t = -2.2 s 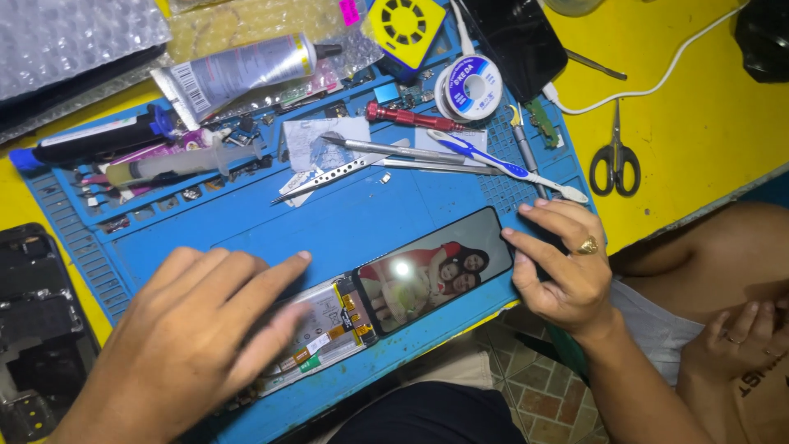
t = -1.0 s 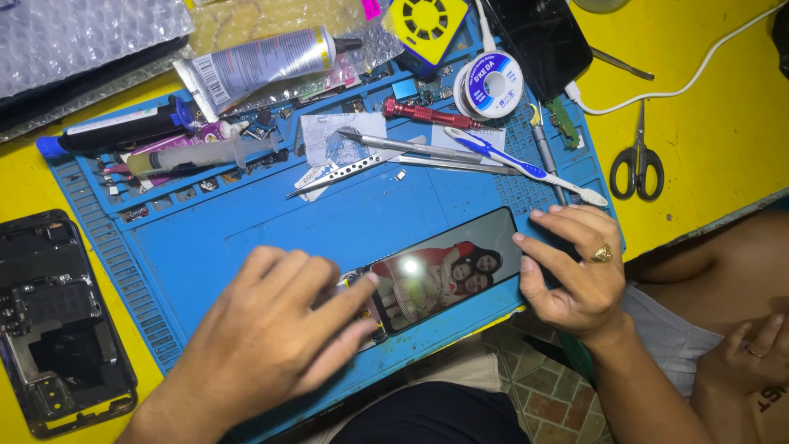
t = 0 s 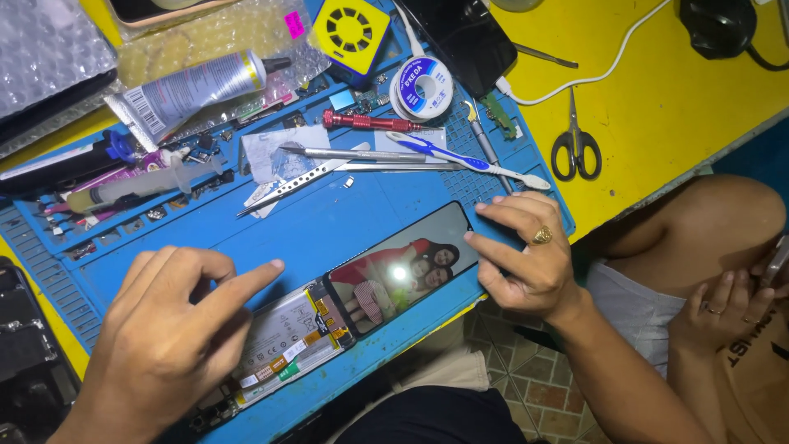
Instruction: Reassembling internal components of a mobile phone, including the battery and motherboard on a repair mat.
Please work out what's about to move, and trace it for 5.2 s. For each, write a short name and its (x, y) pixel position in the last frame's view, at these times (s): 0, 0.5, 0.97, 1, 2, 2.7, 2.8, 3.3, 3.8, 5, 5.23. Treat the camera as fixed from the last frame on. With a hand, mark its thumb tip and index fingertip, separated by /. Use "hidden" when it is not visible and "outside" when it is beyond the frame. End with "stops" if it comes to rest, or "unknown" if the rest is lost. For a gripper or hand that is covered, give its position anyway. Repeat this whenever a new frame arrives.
left hand: (243, 294)/(275, 264) (231, 294)/(259, 259) (224, 289)/(257, 259) (224, 291)/(259, 260) (231, 286)/(247, 255) (224, 275)/(231, 258) (223, 273)/(229, 258) (214, 271)/(219, 260) (204, 268)/(213, 258) stops
right hand: (484, 251)/(466, 238) (486, 245)/(470, 230) (477, 249)/(463, 232) (476, 251)/(461, 233) (449, 307)/(432, 282) (413, 320)/(404, 281) (387, 337)/(367, 297) (359, 350)/(337, 302) (365, 343)/(344, 287) (423, 320)/(401, 301) (393, 335)/(371, 300)

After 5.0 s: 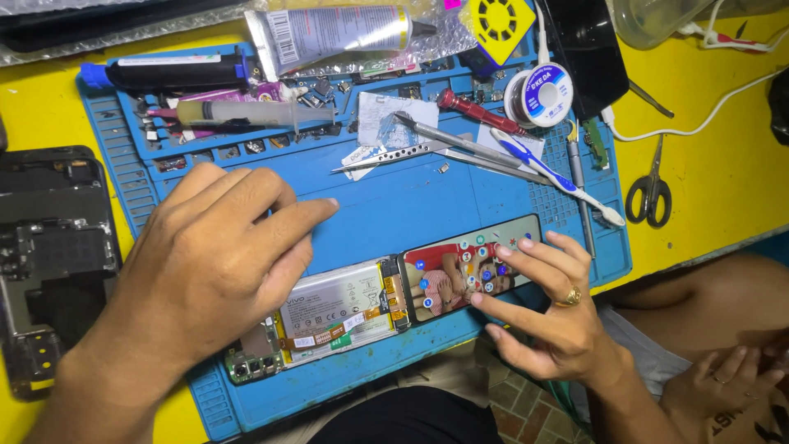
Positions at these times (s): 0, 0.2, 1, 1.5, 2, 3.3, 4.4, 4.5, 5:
left hand: (309, 220)/(329, 208) (307, 217)/(329, 205) (302, 221)/(323, 205) (304, 228)/(318, 207) (303, 225)/(318, 206) (290, 210)/(311, 199) (230, 319)/(230, 351) (236, 321)/(237, 352) (252, 329)/(252, 360)
right hand: (490, 323)/(474, 300) (459, 331)/(449, 292) (469, 318)/(469, 265) (510, 306)/(514, 269) (535, 298)/(533, 283) (427, 341)/(420, 289) (538, 310)/(532, 259) stops

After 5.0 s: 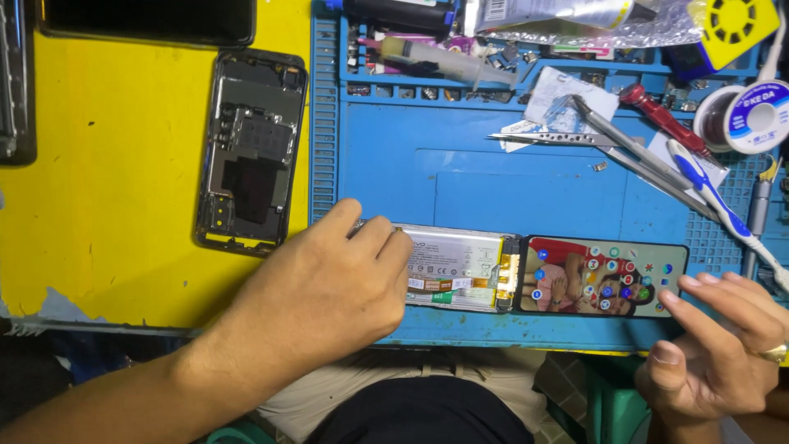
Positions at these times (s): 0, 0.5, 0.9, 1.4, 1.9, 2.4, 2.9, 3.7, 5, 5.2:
black phone display panel: (603, 277) (603, 277) (603, 277) (603, 277) (603, 277) (601, 287) outside outside outside outside
phone chassis with motherboard: (434, 266) (434, 266) (434, 266) (434, 266) (434, 266) (434, 266) (434, 266) (434, 266) (430, 272) (482, 262)
silver phone battery with green pull tab: (449, 268) (449, 268) (449, 268) (449, 268) (449, 268) (449, 268) (449, 268) (449, 268) (449, 276) (479, 258)
left hand: (386, 256)/(374, 284) (391, 255)/(376, 284) (377, 279)/(368, 302) (383, 283)/(376, 304) (386, 286)/(373, 301) (402, 112)/(397, 112) (272, 10)/(272, 15) (393, 171)/(394, 163) (390, 303)/(400, 254) (429, 263)/(450, 230)
right hand: (666, 347)/(666, 296) (667, 336)/(665, 296) (673, 338)/(668, 297) (675, 332)/(663, 299) (661, 315)/(658, 289) (576, 325)/(580, 268) outside outside (460, 267)/(471, 205) (465, 274)/(458, 223)

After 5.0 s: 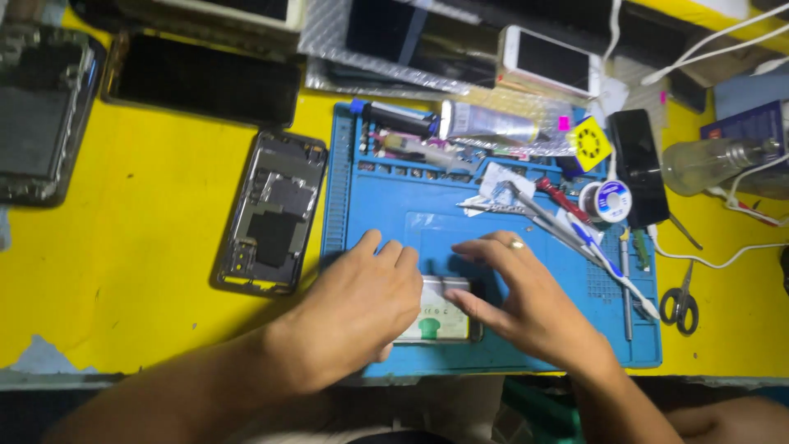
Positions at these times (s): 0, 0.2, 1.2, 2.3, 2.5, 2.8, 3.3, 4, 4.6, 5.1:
phone chassis with motherboard: (422, 310) (461, 295) (495, 197) (503, 206) (498, 205) (500, 206) (508, 201) (527, 202) (508, 212) (481, 164)
silver phone battery with green pull tab: (436, 312) (459, 292) (480, 211) (488, 219) (484, 219) (486, 218) (494, 214) (513, 222) (504, 228) (496, 182)
left hand: (384, 342)/(396, 297) (432, 294)/(446, 269) (457, 195)/(455, 220) (470, 191)/(472, 205) (462, 184)/(463, 208) (464, 179)/(464, 200) (476, 189)/(475, 185) (494, 190)/(487, 187) (484, 203)/(483, 194) (480, 193)/(463, 173)
right hand: (449, 299)/(454, 254) (452, 306)/(441, 271) (477, 223)/(465, 214) (481, 204)/(474, 202) (475, 205)/(472, 201) (480, 198)/(474, 197) (498, 194)/(493, 187) (484, 201)/(499, 194) (482, 224)/(531, 171) (482, 215)/(493, 206)

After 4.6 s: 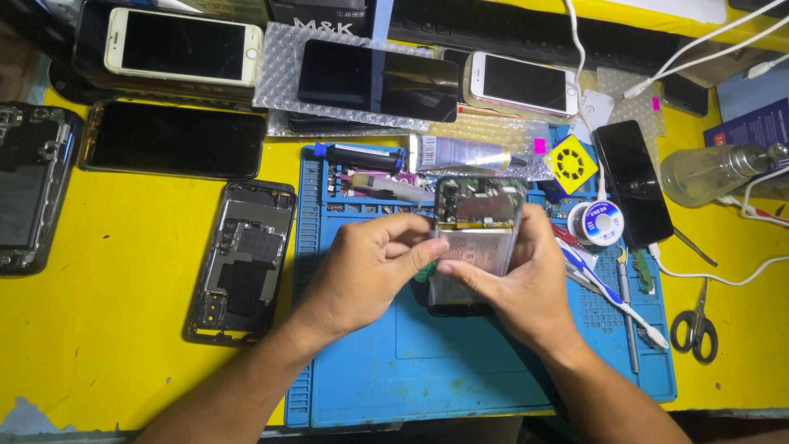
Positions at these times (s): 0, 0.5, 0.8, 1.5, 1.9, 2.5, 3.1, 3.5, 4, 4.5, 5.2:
phone chassis with motherboard: (475, 247) (445, 198) (446, 199) (440, 210) (438, 213) (453, 288) (432, 344) (433, 349) (433, 350) (434, 353) (436, 355)
silver phone battery with green pull tab: (472, 264) (460, 217) (463, 217) (459, 224) (451, 225) (451, 309) (430, 365) (430, 371) (431, 371) (435, 375) (441, 381)
left hand: (438, 245)/(441, 233) (436, 232)/(421, 211) (437, 237)/(421, 208) (433, 232)/(426, 208) (443, 241)/(439, 212) (466, 330)/(474, 261) (439, 388)/(443, 344) (443, 397)/(444, 352) (443, 399)/(441, 353) stops
right hand: (444, 263)/(491, 205) (439, 256)/(445, 248) (452, 245)/(453, 245) (430, 265)/(438, 267) (444, 266)/(450, 268) (444, 347)/(453, 345) (426, 406)/(473, 399) (433, 410)/(478, 402) (430, 415)/(484, 403) (434, 418)/(486, 409) (441, 420)/(494, 409)

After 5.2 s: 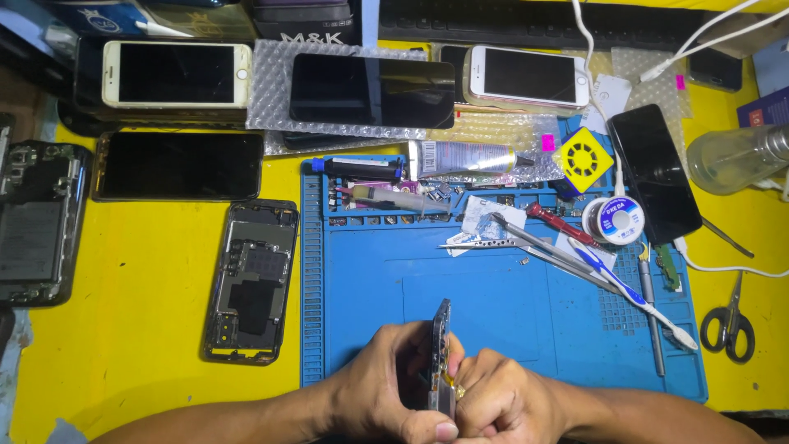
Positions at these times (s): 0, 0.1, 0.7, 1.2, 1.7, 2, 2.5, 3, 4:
phone chassis with motherboard: (440, 374) (439, 373) (436, 376) (437, 380) (426, 381) (421, 382) (413, 380) (392, 357) (386, 324)
silver phone battery with green pull tab: (445, 401) (445, 400) (448, 410) (450, 416) (458, 411) (458, 412) (459, 409) (481, 354) (452, 317)
left hand: (450, 427)/(449, 373) (450, 427)/(449, 374) (449, 431)/(450, 377) (448, 438)/(450, 382) outside/(450, 377) outside/(447, 380) outside/(438, 375) (377, 401)/(420, 352) (360, 317)/(419, 293)
right hand: (445, 443)/(502, 427) (447, 443)/(504, 426) outside outside/(510, 441) outside/(528, 442) outside outside/(537, 438) (528, 354)/(546, 367) (464, 316)/(453, 295)

